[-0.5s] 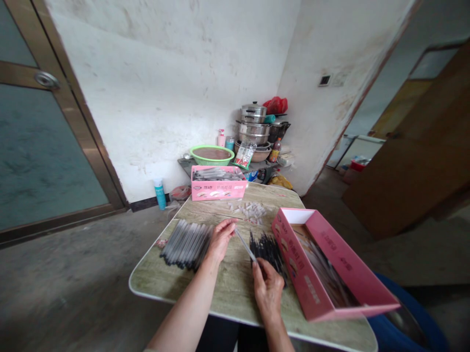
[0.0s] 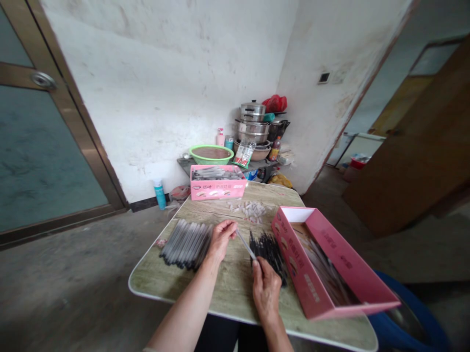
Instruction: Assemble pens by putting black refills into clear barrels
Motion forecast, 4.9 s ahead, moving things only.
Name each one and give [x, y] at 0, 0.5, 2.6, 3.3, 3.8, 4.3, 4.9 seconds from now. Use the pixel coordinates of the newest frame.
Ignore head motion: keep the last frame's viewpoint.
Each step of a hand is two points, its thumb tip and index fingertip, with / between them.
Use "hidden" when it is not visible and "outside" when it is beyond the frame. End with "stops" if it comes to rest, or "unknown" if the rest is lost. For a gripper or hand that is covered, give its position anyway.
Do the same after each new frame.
clear pen with black tip: [245, 244] [245, 245] hidden hidden hidden [217, 252] [217, 252]
clear pen barrel: hidden hidden hidden hidden [316, 245] [277, 275] [268, 287]
black pen refill: hidden hidden hidden hidden hidden [251, 258] [251, 248]
left hand: [236, 225]/[237, 224] [237, 224]/[239, 223] [244, 230]/[247, 228] [247, 248]/[253, 243] [244, 247]/[250, 243] [254, 252]/[251, 249] [248, 255]/[245, 254]
right hand: [257, 264]/[253, 260] [256, 264]/[253, 276] [259, 267]/[252, 274] [312, 251]/[313, 245] [319, 247]/[319, 251] [276, 279]/[280, 288] [268, 286]/[272, 296]

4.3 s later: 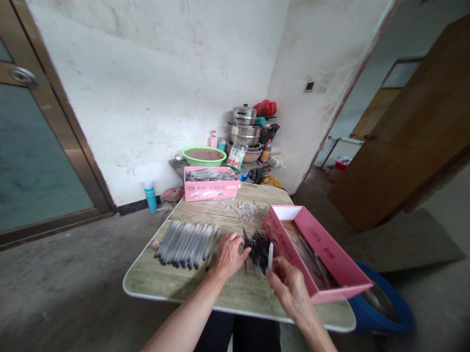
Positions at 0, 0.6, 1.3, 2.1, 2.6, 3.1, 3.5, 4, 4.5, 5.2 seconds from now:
clear pen barrel: [269, 267] [262, 279] [260, 280] [267, 231] [262, 230] [239, 246] [233, 251] [218, 240] [227, 242] [232, 244]
black pen refill: [245, 254] [244, 245] [245, 243] [239, 246] [238, 244] [232, 253] hidden hidden hidden hidden
left hand: [248, 249]/[245, 246] [242, 252]/[239, 251] [241, 250]/[239, 250] [231, 254]/[232, 252] [231, 250]/[231, 250] unknown
right hand: [268, 270]/[272, 278] [261, 279]/[265, 287] [259, 279]/[264, 289] [267, 229]/[267, 235] [261, 228]/[262, 235] [238, 243]/[238, 253] [232, 245]/[235, 257] [256, 242]/[254, 248] [280, 273]/[274, 274] [267, 268]/[266, 272]

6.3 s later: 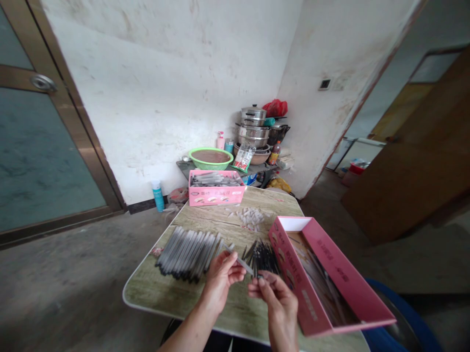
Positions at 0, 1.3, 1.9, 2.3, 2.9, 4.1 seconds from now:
clear pen barrel: [241, 263] [240, 263] [241, 263] [240, 263] [240, 262] [258, 267]
left hand: [239, 253]/[236, 260] [241, 257]/[239, 257] [240, 259]/[240, 258] [240, 259]/[240, 259] [240, 259]/[239, 258] [232, 249]/[232, 248]
right hand: [260, 279]/[259, 274] [260, 279]/[256, 288] [260, 279]/[258, 283] [261, 279]/[257, 288] [262, 278]/[257, 288] [270, 282]/[270, 303]

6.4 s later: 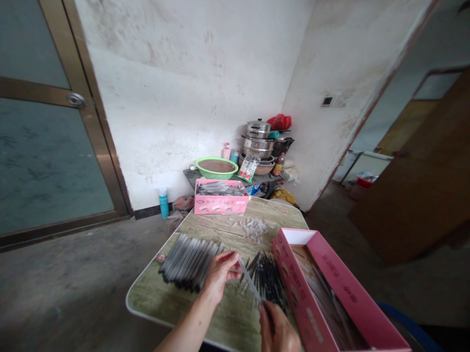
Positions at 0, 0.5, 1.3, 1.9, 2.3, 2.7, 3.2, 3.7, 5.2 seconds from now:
clear pen barrel: [250, 281] [249, 282] [232, 266] [217, 271] stops
clear pen barrel: hidden hidden hidden hidden hidden hidden hidden [320, 281] [276, 262]
black pen refill: hidden hidden hidden hidden hidden hidden hidden [249, 265] [253, 280]
small black pen tip: hidden hidden [235, 290] [208, 292] hidden hidden hidden hidden hidden
left hand: [241, 254]/[241, 256] [243, 256]/[243, 260] [232, 241]/[234, 248] [213, 248]/[212, 246] [239, 249]/[240, 248] [247, 265]/[245, 265] [241, 267]/[240, 266] [245, 266]/[247, 265] [258, 276]/[258, 273]
right hand: [261, 308]/[258, 305] [259, 306]/[256, 315] [257, 304]/[249, 314] [270, 310]/[268, 331] [274, 312]/[270, 320] [336, 286]/[333, 292] unknown

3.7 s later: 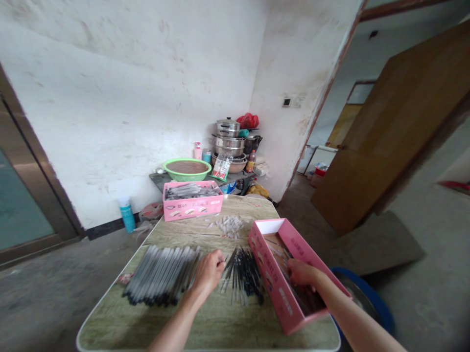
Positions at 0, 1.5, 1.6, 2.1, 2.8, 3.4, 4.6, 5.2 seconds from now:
clear pen barrel: [289, 262] [249, 254] [248, 258] [246, 260] [223, 287] [217, 275] [223, 272] [225, 272]
black pen refill: [226, 263] [229, 276] [227, 278] [226, 276] hidden hidden hidden hidden
left hand: [223, 265]/[225, 263] [233, 271]/[234, 268] [222, 257]/[232, 263] [210, 251]/[228, 257] [224, 266]/[227, 273] [218, 264]/[219, 269] [220, 262]/[221, 267] [223, 262]/[223, 268]
right hand: [294, 283]/[296, 286] [242, 260]/[244, 272] [242, 261]/[243, 272] [236, 264]/[237, 276] [224, 285]/[222, 303] [268, 307]/[263, 305] [239, 294]/[239, 293] [240, 292]/[239, 293]

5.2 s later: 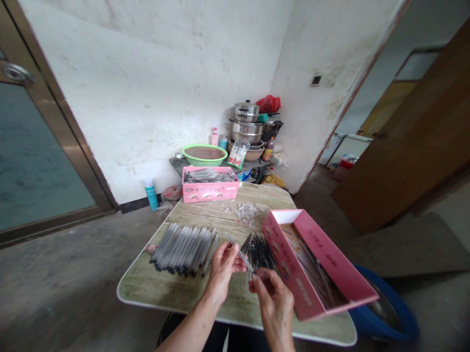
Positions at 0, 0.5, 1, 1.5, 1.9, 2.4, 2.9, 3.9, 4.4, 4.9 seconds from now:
clear pen barrel: [241, 255] [241, 255] [241, 255] [242, 255] [242, 255] [242, 255] [248, 260] [261, 256] [247, 262] [246, 264]
small clear end cap: hidden hidden hidden hidden hidden hidden hidden [243, 226] [230, 235] [230, 241]
left hand: [239, 246]/[238, 250] [241, 246]/[241, 250] [240, 246]/[239, 250] [240, 247]/[239, 250] [239, 246]/[239, 250] [240, 246]/[239, 250] [244, 244]/[244, 246] [243, 229]/[246, 228] [229, 234]/[231, 236] [231, 234]/[232, 237]
right hand: [255, 275]/[254, 276] [259, 272]/[256, 275] [258, 271]/[254, 281] [261, 270]/[255, 285] [261, 271]/[255, 280] [260, 271]/[254, 281] [255, 273]/[253, 287] [270, 276]/[267, 290] [260, 283]/[256, 298] [260, 286]/[257, 300]

